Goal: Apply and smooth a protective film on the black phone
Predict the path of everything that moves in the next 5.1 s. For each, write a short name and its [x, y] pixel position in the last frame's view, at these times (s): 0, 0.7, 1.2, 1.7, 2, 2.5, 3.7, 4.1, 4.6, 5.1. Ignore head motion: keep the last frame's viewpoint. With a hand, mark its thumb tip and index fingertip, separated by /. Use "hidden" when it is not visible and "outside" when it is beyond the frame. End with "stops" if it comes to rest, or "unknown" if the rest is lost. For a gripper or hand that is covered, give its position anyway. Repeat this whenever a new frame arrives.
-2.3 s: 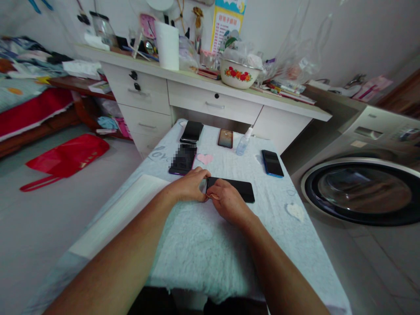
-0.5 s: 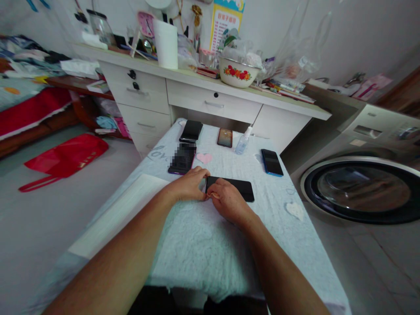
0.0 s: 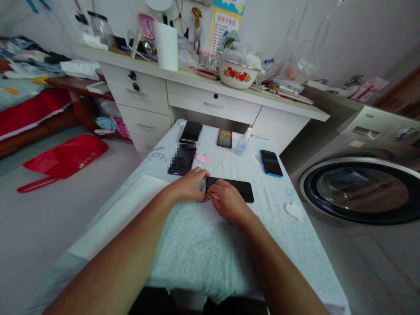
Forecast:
thin wooden cotton swab: [214, 197] [215, 195] [215, 196] [216, 196] [215, 197] [220, 194] [215, 198] [224, 196] [234, 196] [227, 196]
right hand: [214, 196]/[208, 198] [214, 194]/[209, 197] [215, 195]/[209, 198] [216, 196]/[211, 198] [215, 196]/[210, 198] [221, 194]/[215, 197] [216, 196]/[210, 199] [226, 196]/[220, 199] [235, 196]/[230, 199] [229, 196]/[224, 198]

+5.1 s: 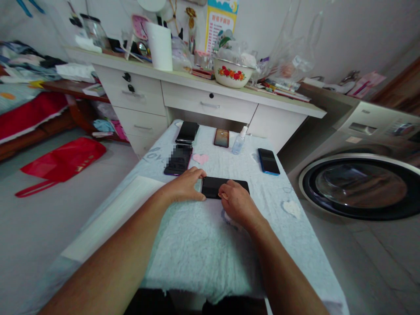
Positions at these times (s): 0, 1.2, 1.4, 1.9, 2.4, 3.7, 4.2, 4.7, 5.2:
thin wooden cotton swab: [224, 195] [221, 195] [221, 195] [220, 196] [221, 195] [220, 196] [224, 195] [215, 198] [210, 199]
right hand: [225, 195]/[220, 198] [222, 195]/[218, 197] [222, 194]/[218, 197] [222, 194]/[217, 197] [221, 195]/[217, 196] [220, 195]/[216, 197] [224, 195]/[219, 197] [215, 196]/[210, 199] [210, 198]/[205, 201]

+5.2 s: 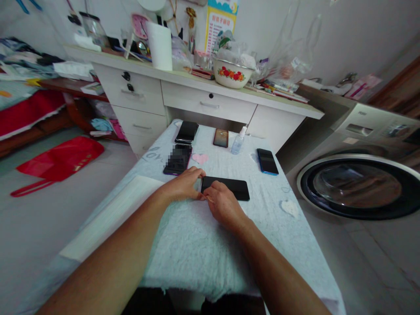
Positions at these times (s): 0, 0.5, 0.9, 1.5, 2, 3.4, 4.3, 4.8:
thin wooden cotton swab: [209, 199] [212, 198] [210, 197] [217, 195] stops
right hand: [209, 198]/[204, 200] [213, 198]/[207, 199] [211, 197]/[204, 199] [218, 196]/[213, 197] stops

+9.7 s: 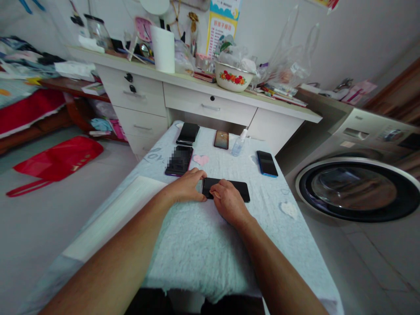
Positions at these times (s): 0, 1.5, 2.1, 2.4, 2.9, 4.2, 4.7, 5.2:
thin wooden cotton swab: [216, 194] [218, 194] [219, 194] [218, 193] [220, 194] [214, 194] [212, 199] [225, 197]
right hand: [215, 193]/[210, 194] [219, 193]/[213, 193] [220, 193]/[214, 193] [219, 193]/[213, 193] [221, 193]/[215, 193] [214, 194]/[208, 194] [214, 199]/[206, 200] [228, 198]/[221, 201]

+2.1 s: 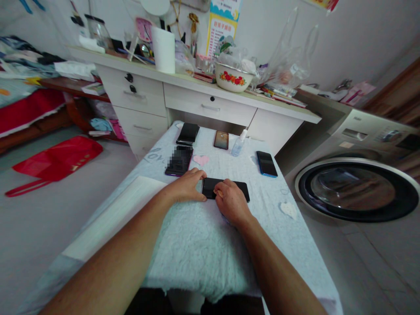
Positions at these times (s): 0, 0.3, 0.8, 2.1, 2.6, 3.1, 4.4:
thin wooden cotton swab: [219, 194] [218, 193] [220, 194] [214, 194] [212, 199] [225, 198] [249, 191]
right hand: [220, 193]/[214, 193] [219, 193]/[213, 193] [221, 193]/[215, 193] [214, 194]/[208, 194] [214, 199]/[206, 200] [228, 198]/[221, 201] [251, 193]/[244, 194]

